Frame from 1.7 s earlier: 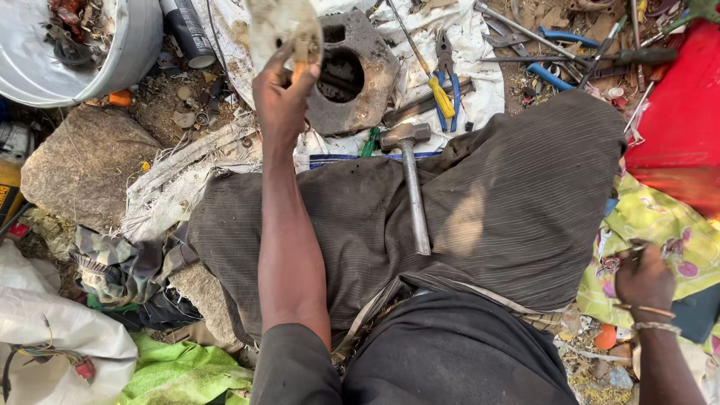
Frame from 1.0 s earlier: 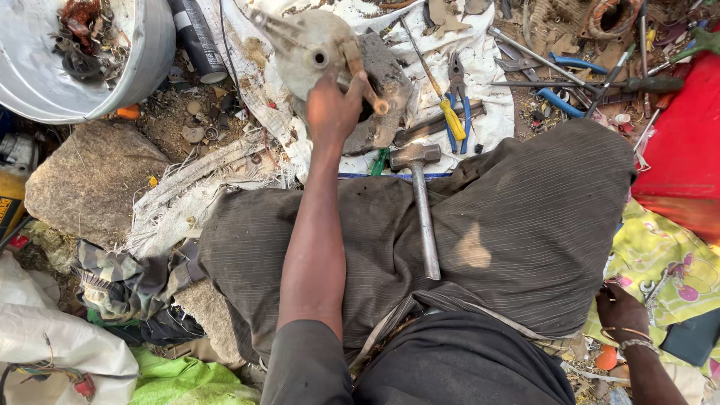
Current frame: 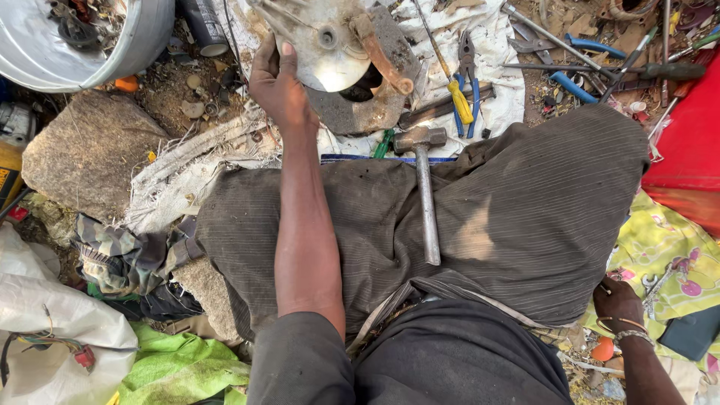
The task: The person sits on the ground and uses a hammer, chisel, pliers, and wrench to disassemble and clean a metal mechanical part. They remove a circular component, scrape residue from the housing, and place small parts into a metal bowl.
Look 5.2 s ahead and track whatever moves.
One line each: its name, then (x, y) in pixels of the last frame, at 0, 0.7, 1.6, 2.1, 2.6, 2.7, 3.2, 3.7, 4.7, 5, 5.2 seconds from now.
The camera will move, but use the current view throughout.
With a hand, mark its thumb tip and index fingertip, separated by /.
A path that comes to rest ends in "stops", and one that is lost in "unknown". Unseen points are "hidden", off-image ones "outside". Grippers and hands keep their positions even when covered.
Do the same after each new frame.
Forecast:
round metal brake plate: (321, 39) (352, 69) outside stops
rusty lever arm: (384, 62) (389, 110) (415, 61) stops
left hand: (293, 44)/(278, 30) (344, 68)/(306, 40) (402, 228)/(397, 200) (397, 218)/(386, 216) (474, 231)/(458, 246) (475, 218)/(458, 237) (451, 201)/(434, 218) (448, 199)/(431, 217) (444, 198)/(428, 215) (447, 199)/(430, 217) (452, 199)/(433, 216)
right hand: (591, 280)/(593, 270) (599, 290)/(600, 285) (448, 144)/(453, 128) (613, 139)/(647, 114) unknown

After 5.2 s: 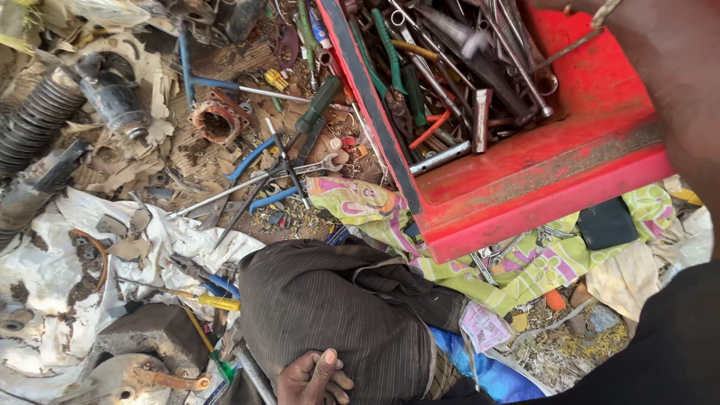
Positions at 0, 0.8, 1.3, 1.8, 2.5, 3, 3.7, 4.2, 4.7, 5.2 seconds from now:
metal-handled hammer: (254, 373) (254, 373) (254, 373) (254, 373) (254, 373) (254, 373) (254, 373) (319, 378) (309, 351) (291, 356)
bunch of steel wrenches: (484, 62) (486, 59) (487, 39) (517, 24) (462, 73) hidden hidden hidden hidden hidden
left hand: (330, 349)/(336, 368) (332, 344)/(339, 364) (329, 340)/(336, 362) (333, 342)/(342, 361) (336, 338)/(347, 353) outside outside outside outside outside

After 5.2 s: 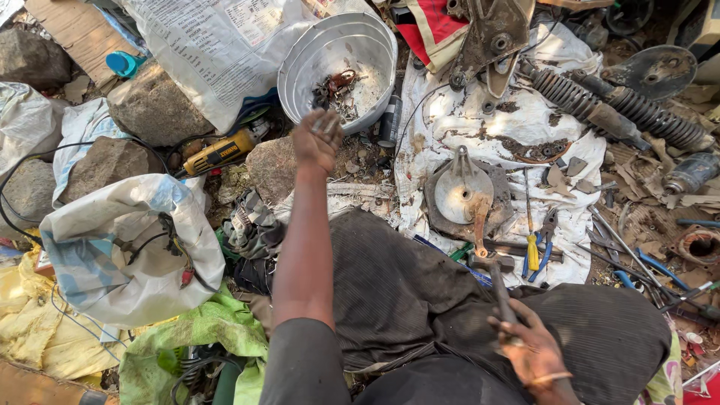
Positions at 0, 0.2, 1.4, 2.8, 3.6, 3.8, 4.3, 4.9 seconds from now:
metal-handled hammer: (502, 298) (514, 304) (510, 288) (532, 297) (517, 304) (517, 304) (524, 306) (551, 254)
steel punch bolt: hidden hidden hidden (569, 243) (533, 234) (536, 237) (528, 182) (526, 187)
left hand: (319, 113)/(325, 110) (328, 139)/(337, 137) (219, 51)/(248, 47) (568, 245)/(573, 236) (560, 259)/(562, 259) (562, 266)/(562, 262) (549, 193)/(548, 182) (551, 195)/(541, 190)
right hand: (509, 327)/(509, 304) (537, 339)/(534, 318) (533, 299)/(525, 298) (531, 304)/(525, 292) (561, 288)/(567, 294) (595, 259)/(597, 262) (513, 295)/(515, 301) (542, 260)/(573, 242)

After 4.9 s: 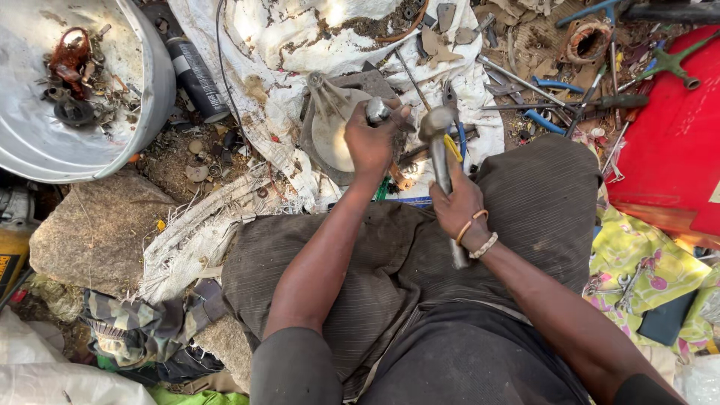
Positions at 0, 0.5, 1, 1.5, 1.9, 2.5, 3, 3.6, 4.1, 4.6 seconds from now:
metal-handled hammer: (443, 180) (441, 188) (459, 197) (470, 215) (470, 215) (470, 215) (470, 215) (469, 199) (445, 236) (448, 240)
steel punch bolt: (377, 113) (374, 113) (377, 111) (300, 144) (292, 157) (312, 184) (308, 176) (323, 171) (366, 141) (397, 133)
left hand: (408, 109)/(393, 106) (403, 104)/(382, 108) (380, 95)/(366, 101) (323, 128)/(313, 133) (301, 168)/(295, 173) (277, 151)/(294, 159) (284, 139)/(295, 146) (319, 152)/(315, 141) (385, 152)/(378, 132) (412, 151)/(397, 116)
right hand: (435, 184)/(453, 145) (435, 196)/(455, 157) (444, 200)/(456, 171) (415, 148)/(404, 140) (422, 140)/(424, 135) (438, 272)/(433, 263) (643, 176)/(621, 160) (470, 266)/(475, 239) (441, 247)/(439, 226) (429, 228)/(430, 227)

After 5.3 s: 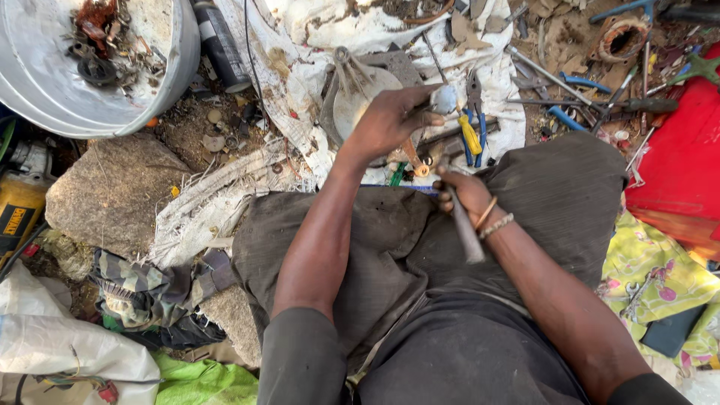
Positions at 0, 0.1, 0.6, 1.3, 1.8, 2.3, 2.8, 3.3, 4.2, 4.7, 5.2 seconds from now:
round metal brake plate: (358, 99) (358, 99) (358, 99) (358, 99) (358, 99) (358, 99) (358, 99) (358, 99) (290, 124) (350, 118) (356, 98)
rusty lever arm: (412, 154) (412, 154) (412, 154) (412, 154) (412, 154) (375, 137) (322, 171) hidden hidden hidden hidden
metal-handled hammer: (459, 211) (466, 215) (600, 185) (491, 158) (468, 211) (441, 226) stops
steel punch bolt: (441, 102) (442, 99) (446, 102) (430, 123) (345, 64) (242, 129) hidden hidden hidden hidden hidden
left hand: (439, 117)/(439, 88) (439, 117)/(440, 89) (434, 121)/(435, 98) (413, 119)/(426, 96) (357, 69)/(357, 63) (250, 148)/(237, 148) (262, 153)/(262, 150) (271, 145)/(259, 149) (267, 134)/(252, 131) (309, 133)/(306, 119) (338, 114)/(319, 104)
right hand: (439, 174)/(435, 177) (447, 173)/(442, 174) (535, 163)/(545, 155) (474, 177)/(483, 173) (446, 193)/(445, 201) (381, 156)/(383, 142) (376, 158)/(374, 133) (423, 237)/(420, 221) (539, 242)/(537, 234) (506, 235)/(503, 226) (463, 237)/(459, 229)

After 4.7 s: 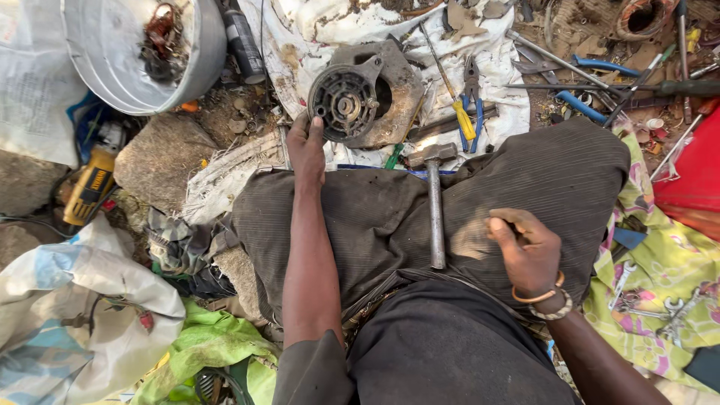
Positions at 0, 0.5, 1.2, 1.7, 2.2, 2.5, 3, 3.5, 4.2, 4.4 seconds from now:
round metal brake plate: (343, 101) (339, 79) (378, 103) (371, 79) (359, 85) (369, 91) (369, 91) (369, 91) (369, 71) (431, 30)
steel punch bolt: hidden hidden (288, 144) (288, 144) (288, 144) (286, 134) (284, 118) (328, 100) (312, 91) (295, 98)
left hand: (319, 118)/(319, 107) (337, 99)/(322, 90) (360, 112)/(344, 101) (357, 104)/(340, 83) (358, 102)/(343, 91) (299, 119)/(293, 116) (295, 123)/(284, 119) (321, 79)/(325, 76) (338, 77)/(336, 66) (301, 70)/(301, 61)
right hand: (493, 222)/(492, 214) (451, 222)/(450, 215) (414, 129)/(426, 119) (407, 98)/(417, 85) (384, 108)/(406, 64) (426, 172)/(437, 157) (429, 244)/(433, 217) (376, 145)/(390, 117) (400, 100)/(408, 77) (463, 51)/(461, 58)

